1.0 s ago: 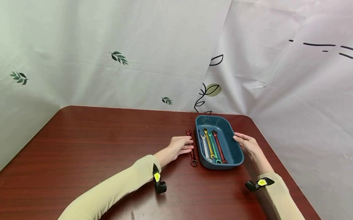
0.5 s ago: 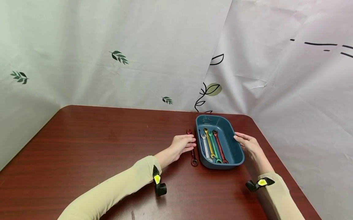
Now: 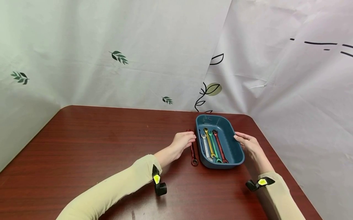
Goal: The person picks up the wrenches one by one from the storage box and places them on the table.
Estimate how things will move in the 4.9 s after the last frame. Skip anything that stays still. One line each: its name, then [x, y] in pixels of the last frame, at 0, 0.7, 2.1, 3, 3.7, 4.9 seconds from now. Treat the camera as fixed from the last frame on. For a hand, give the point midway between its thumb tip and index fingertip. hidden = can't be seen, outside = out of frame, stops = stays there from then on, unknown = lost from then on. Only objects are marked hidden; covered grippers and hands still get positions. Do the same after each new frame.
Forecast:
left hand: [192, 135] [196, 131] [208, 133] [215, 134] stops

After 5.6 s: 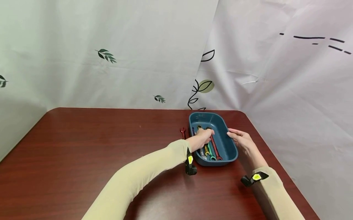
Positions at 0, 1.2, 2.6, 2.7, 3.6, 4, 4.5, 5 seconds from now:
left hand: [209, 132] [213, 134] [216, 134] [216, 133] [218, 131] [219, 133] [219, 134] [218, 137]

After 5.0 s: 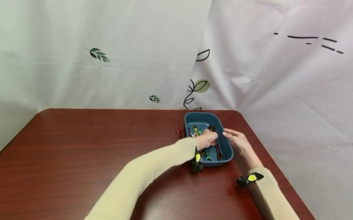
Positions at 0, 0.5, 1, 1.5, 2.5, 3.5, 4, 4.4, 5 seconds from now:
large red combination wrench: [216, 143] [216, 142] [216, 143] [216, 143] [217, 143] [214, 139] [211, 141] stops
left hand: [214, 137] [214, 139] [214, 139] [215, 139] [215, 139] [211, 134] [208, 135] stops

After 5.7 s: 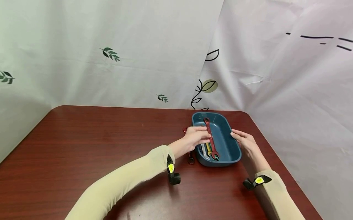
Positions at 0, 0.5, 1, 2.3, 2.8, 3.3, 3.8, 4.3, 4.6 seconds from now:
large red combination wrench: [211, 139] [206, 140] [200, 142] [187, 143] [183, 143] stops
left hand: [208, 132] [202, 134] [196, 136] [183, 138] [179, 138] stops

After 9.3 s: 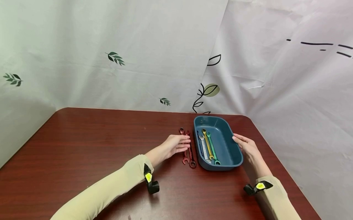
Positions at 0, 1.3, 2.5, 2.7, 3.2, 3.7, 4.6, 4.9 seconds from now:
left hand: [186, 138] [200, 132] [205, 128] [207, 128] [212, 130] [212, 132] stops

